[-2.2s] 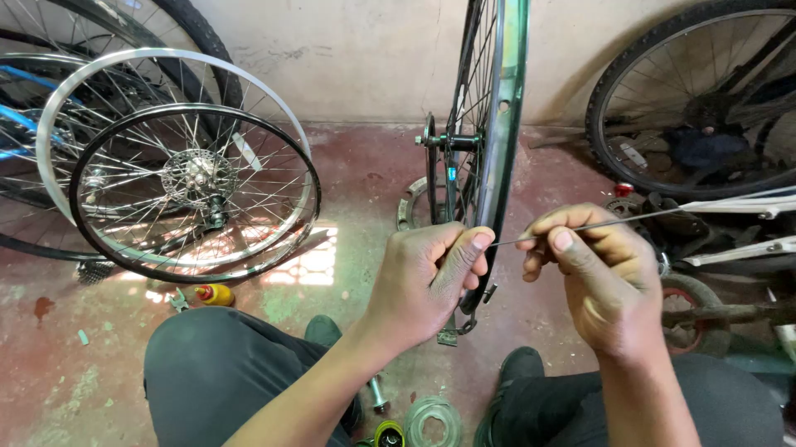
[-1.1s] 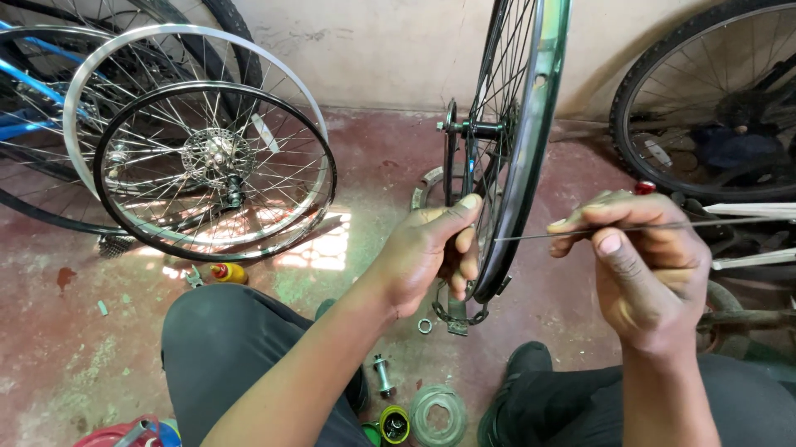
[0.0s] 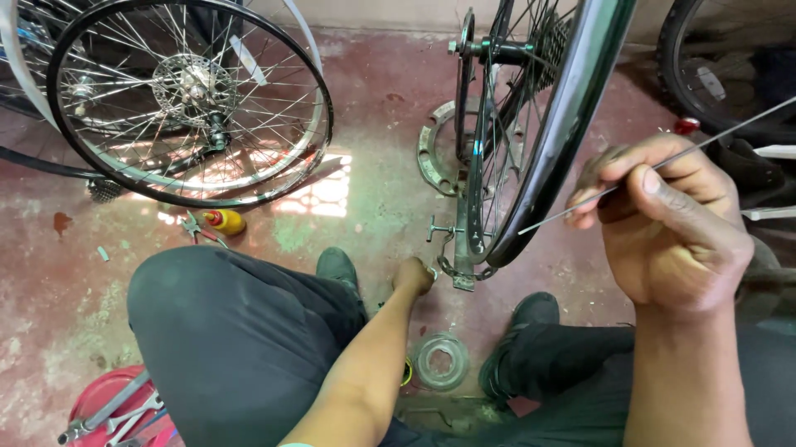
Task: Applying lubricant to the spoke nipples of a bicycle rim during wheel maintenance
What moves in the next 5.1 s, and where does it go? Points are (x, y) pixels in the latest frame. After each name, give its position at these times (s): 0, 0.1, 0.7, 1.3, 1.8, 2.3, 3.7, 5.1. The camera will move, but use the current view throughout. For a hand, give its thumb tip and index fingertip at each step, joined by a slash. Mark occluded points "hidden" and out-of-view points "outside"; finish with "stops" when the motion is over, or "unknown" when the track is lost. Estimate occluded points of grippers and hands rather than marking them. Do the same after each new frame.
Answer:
thin metal spoke: (662, 164) (667, 164) outside outside outside outside outside outside
dark green bicycle wheel: (537, 75) (537, 75) (537, 75) (577, 5) (572, 5) (572, 15) (571, 14) (581, 16)
pale rim tape strip: (570, 93) (570, 93) (570, 93) (570, 93) (570, 93) (570, 93) (570, 93) (607, 54)
left hand: (428, 273)/(420, 275) (427, 272)/(426, 268) (392, 6)/(410, 2) (591, 129)/(518, 118) (588, 124)/(559, 1) (563, 149)/(565, 41) (560, 156)/(571, 55) (548, 181)/(566, 85)
right hand: (650, 172)/(616, 174) (661, 169)/(627, 170) (721, 114)/(662, 139) outside outside outside/(732, 33) (773, 2)/(717, 54) (673, 26)/(638, 72)

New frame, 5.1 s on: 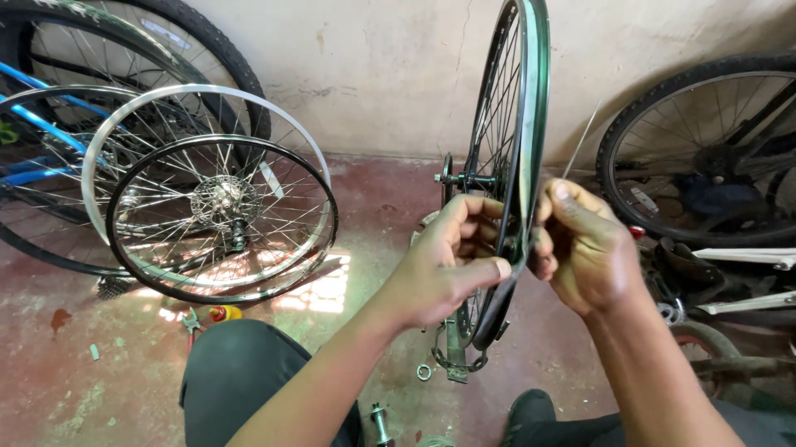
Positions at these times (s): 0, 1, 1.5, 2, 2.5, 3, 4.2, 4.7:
thin metal spoke: (567, 169) (666, 219) (585, 262) (505, 322) (531, 338) (520, 338) hidden hidden
dark green bicycle wheel: (506, 180) (504, 189) (498, 185) (491, 188) (497, 184) (500, 192) (496, 179) (486, 178)
pale rim tape strip: (526, 199) (554, 298) (543, 375) (450, 409) (484, 364) (485, 382) (430, 371) (430, 371)
left hand: (500, 275)/(505, 215) (510, 243)/(498, 188) (498, 305)/(477, 272) (451, 261)/(457, 275) (462, 289)/(469, 298) (470, 261)/(471, 218) (466, 294)/(467, 316) (445, 264)/(449, 278)
right hand: (560, 185)/(545, 210) (616, 232)/(607, 247) (573, 311)/(575, 319) (487, 343)/(481, 345) (525, 342)/(507, 349) (513, 354)/(510, 357) (518, 307)/(517, 300) (489, 299)/(488, 294)

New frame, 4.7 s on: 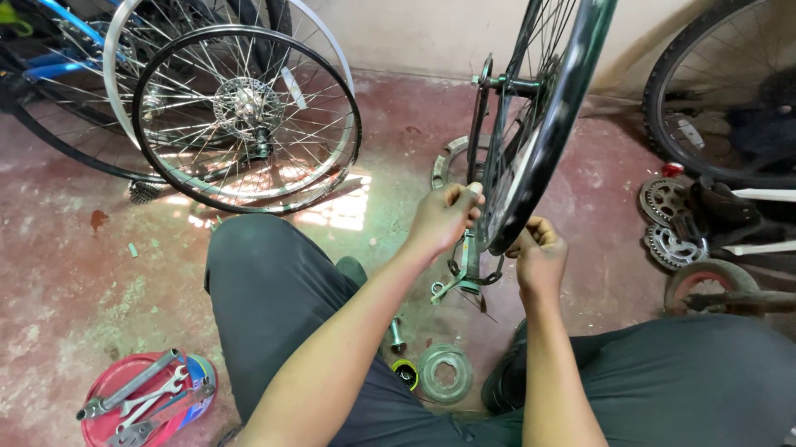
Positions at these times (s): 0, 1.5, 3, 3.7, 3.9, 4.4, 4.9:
dark green bicycle wheel: (532, 93) (550, 98) (550, 98) (550, 98) (550, 98) (550, 98) outside
yellow oil bottle with red cap: (262, 210) (262, 210) (392, 135) (462, 58) outside outside outside
left hand: (476, 189)/(479, 203) (421, 154)/(418, 144) (399, 149)/(381, 127) (459, 90)/(456, 40) (506, 48)/outside outside outside
right hand: (517, 229)/(517, 223) (453, 183)/(449, 179) (450, 148)/(458, 136) (451, 104)/(494, 55) (462, 73)/(515, 6) outside (646, 28)/outside

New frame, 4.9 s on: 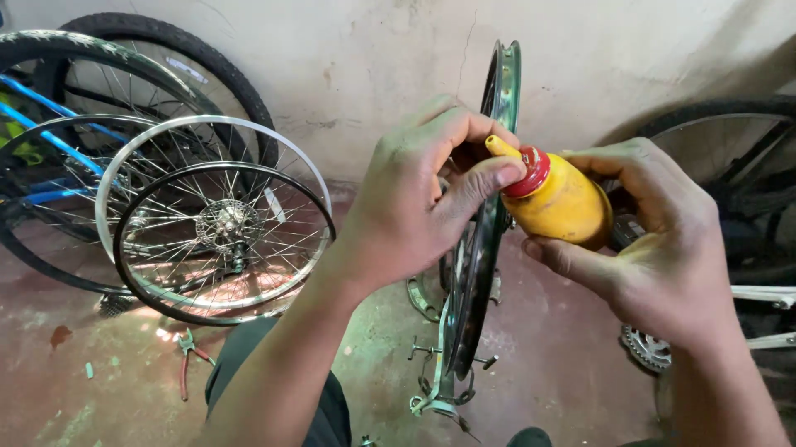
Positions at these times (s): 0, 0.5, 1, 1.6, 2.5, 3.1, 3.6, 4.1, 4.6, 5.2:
yellow oil bottle with red cap: (556, 199) (634, 160) (664, 161) (643, 155) (662, 142) (650, 137) (645, 133) (651, 132) (651, 131) (651, 138)
left hand: (518, 168)/(507, 151) (483, 170)/(468, 151) (421, 202)/(434, 205) (417, 154)/(445, 145) (464, 199)/(462, 157) (465, 250)/(493, 210) (464, 283)/(469, 236) (506, 314)/(494, 260) (485, 318)/(492, 254) (478, 291)/(489, 258)
right hand: (533, 252)/(564, 165) (608, 213)/(678, 143) (696, 191)/(690, 137) (675, 175)/(659, 112) (680, 170)/(704, 114) (671, 161)/(692, 107) (678, 155)/(693, 101) (687, 155)/(695, 105) stops

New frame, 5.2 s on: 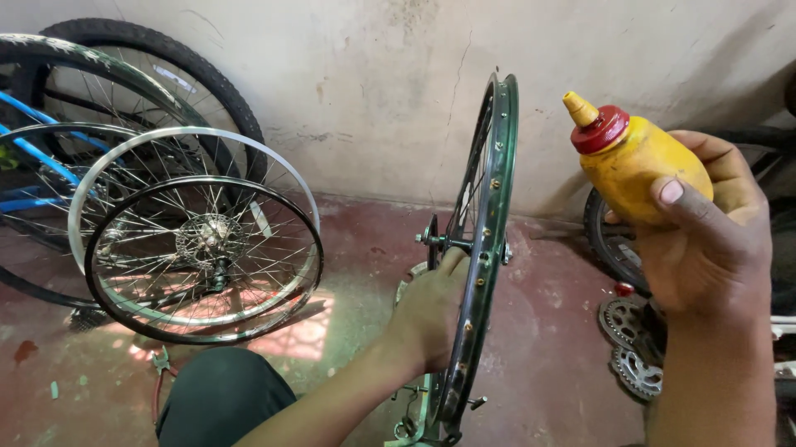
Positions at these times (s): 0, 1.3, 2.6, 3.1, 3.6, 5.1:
yellow oil bottle with red cap: (641, 168) (669, 145) (658, 146) (654, 140) (659, 131) (646, 128)
left hand: (470, 305)/(482, 274) (485, 191)/(492, 184) (493, 183)/(501, 171) (496, 177)/(501, 166) stops
right hand: (672, 189)/(677, 142) (676, 175)/(729, 97) (677, 170)/(706, 102) (672, 158)/(702, 96) (677, 145)/(705, 90) (670, 140)/(695, 87)

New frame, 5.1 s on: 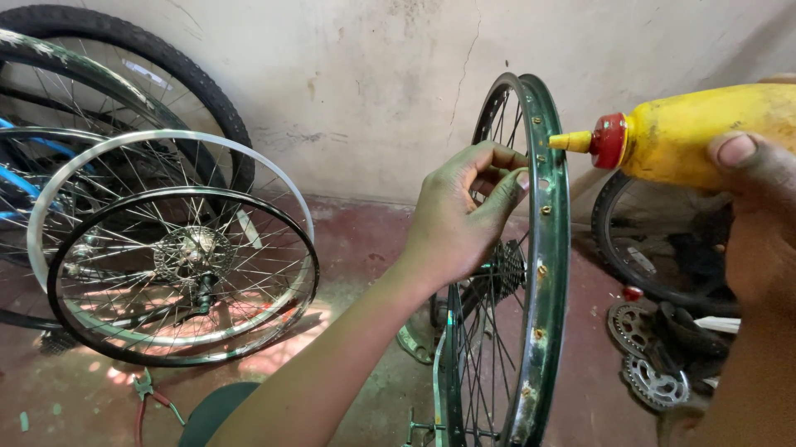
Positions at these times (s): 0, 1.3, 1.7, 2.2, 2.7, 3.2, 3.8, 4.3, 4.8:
left hand: (525, 185)/(530, 172) (531, 184)/(533, 174) (532, 184)/(534, 174) (533, 185)/(532, 177) (530, 186)/(533, 177) (534, 186)/(534, 177) (532, 186)/(535, 176) (529, 217)/(535, 202) (537, 204)/(540, 187)
right hand: (732, 152)/(756, 90) (729, 147)/(720, 125) (725, 140)/(723, 106) (729, 143)/(725, 128) (728, 141)/(721, 120) (734, 148)/(714, 118) (737, 146)/(732, 118) (761, 163)/(723, 162) (749, 160)/(679, 136)

